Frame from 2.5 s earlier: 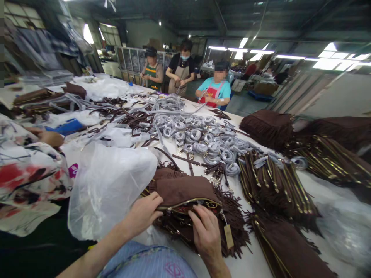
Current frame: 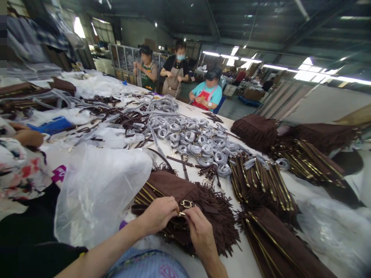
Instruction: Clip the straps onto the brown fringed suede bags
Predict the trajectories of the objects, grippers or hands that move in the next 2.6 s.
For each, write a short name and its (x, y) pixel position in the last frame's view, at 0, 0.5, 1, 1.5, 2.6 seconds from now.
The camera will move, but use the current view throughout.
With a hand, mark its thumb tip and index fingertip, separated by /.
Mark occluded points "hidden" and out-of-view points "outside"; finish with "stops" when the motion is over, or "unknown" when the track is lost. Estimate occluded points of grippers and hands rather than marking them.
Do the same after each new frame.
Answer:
left hand: (176, 213)/(177, 217) (173, 199)/(176, 199) (195, 230)/(190, 222) (157, 197)/(159, 196) (75, 228)/(65, 257)
right hand: (188, 216)/(181, 215) (194, 237)/(189, 236) (202, 227)/(198, 220) (217, 241)/(215, 232) unknown

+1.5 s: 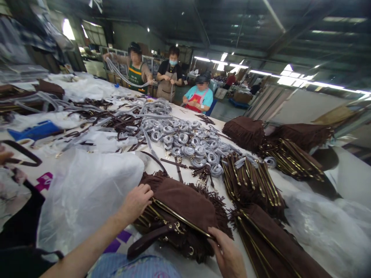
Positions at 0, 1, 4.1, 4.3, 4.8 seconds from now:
tan hang tag with string: hidden hidden (100, 218) (101, 214) (182, 223)
translucent white plastic bag: (88, 199) (91, 195) (96, 199) (90, 203) (90, 203)
left hand: (150, 200)/(152, 200) (60, 239)/(48, 272) (90, 208)/(95, 215) (93, 207)/(96, 218) (159, 219)/(170, 219)

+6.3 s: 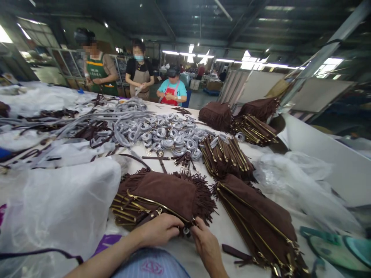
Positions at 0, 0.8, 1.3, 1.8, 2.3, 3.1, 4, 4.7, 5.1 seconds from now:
brown fringed suede bag: (170, 195) (167, 192) (167, 194) (166, 193) (165, 194) (165, 194) (164, 192) stops
tan hang tag with string: (194, 226) (183, 224) (173, 223) (170, 228) (171, 229) (171, 231) (179, 230) (177, 239) (177, 240)
left hand: (178, 234)/(188, 237) (173, 218)/(174, 214) (169, 227)/(175, 219) (167, 221)/(176, 221) (170, 222)/(178, 217) (167, 228)/(180, 219) (164, 220)/(167, 222) (168, 218)/(168, 214) (169, 216)/(166, 223)
right hand: (195, 231)/(190, 232) (168, 234)/(161, 236) (178, 220)/(172, 216) (176, 216)/(170, 217) (175, 218)/(171, 219) (175, 218)/(176, 228) (178, 227)/(172, 219) (171, 211)/(172, 220) (172, 211)/(172, 221)

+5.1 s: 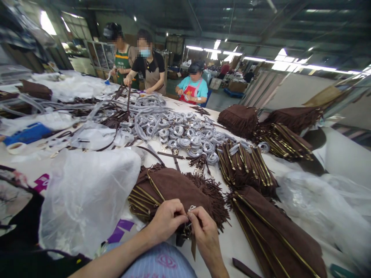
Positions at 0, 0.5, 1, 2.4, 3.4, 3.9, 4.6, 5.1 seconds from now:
tan hang tag with string: (194, 242) (184, 224) (192, 226) (192, 219) hidden hidden hidden hidden
flat brown card insert: hidden hidden hidden hidden hidden (212, 244) (165, 208) hidden
left hand: (187, 217)/(183, 223) (187, 211)/(183, 214) (189, 210)/(184, 214) (185, 219)/(194, 213) (159, 186)/(168, 182) (168, 192)/(166, 195) (159, 201)/(157, 202) (160, 196)/(159, 197)
right hand: (190, 212)/(189, 223) (201, 217)/(196, 207) (201, 222)/(203, 221) (198, 221)/(198, 225) unknown

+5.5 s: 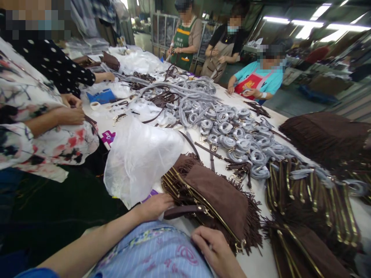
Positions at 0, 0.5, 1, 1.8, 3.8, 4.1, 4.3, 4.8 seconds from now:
coiled strap in grey wrapping: hidden hidden hidden hidden (231, 136) (226, 138) (227, 149) (235, 216)
right hand: (196, 230)/(193, 240) (190, 226)/(186, 219) (186, 221)/(184, 221) (188, 223)/(181, 228) unknown

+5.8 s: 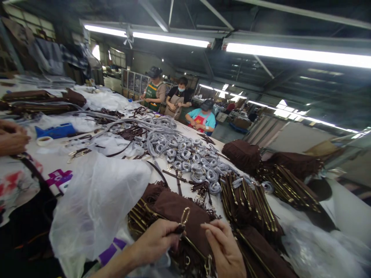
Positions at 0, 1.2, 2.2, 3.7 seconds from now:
coiled strap in grey wrapping: (174, 236) (189, 260) outside hidden
left hand: (184, 240)/(182, 249) (184, 259)/(188, 270) (175, 223)/(177, 218) (195, 245)/(192, 246)
right hand: (203, 235)/(197, 231) (192, 246)/(187, 251) (249, 271)/(242, 270) unknown

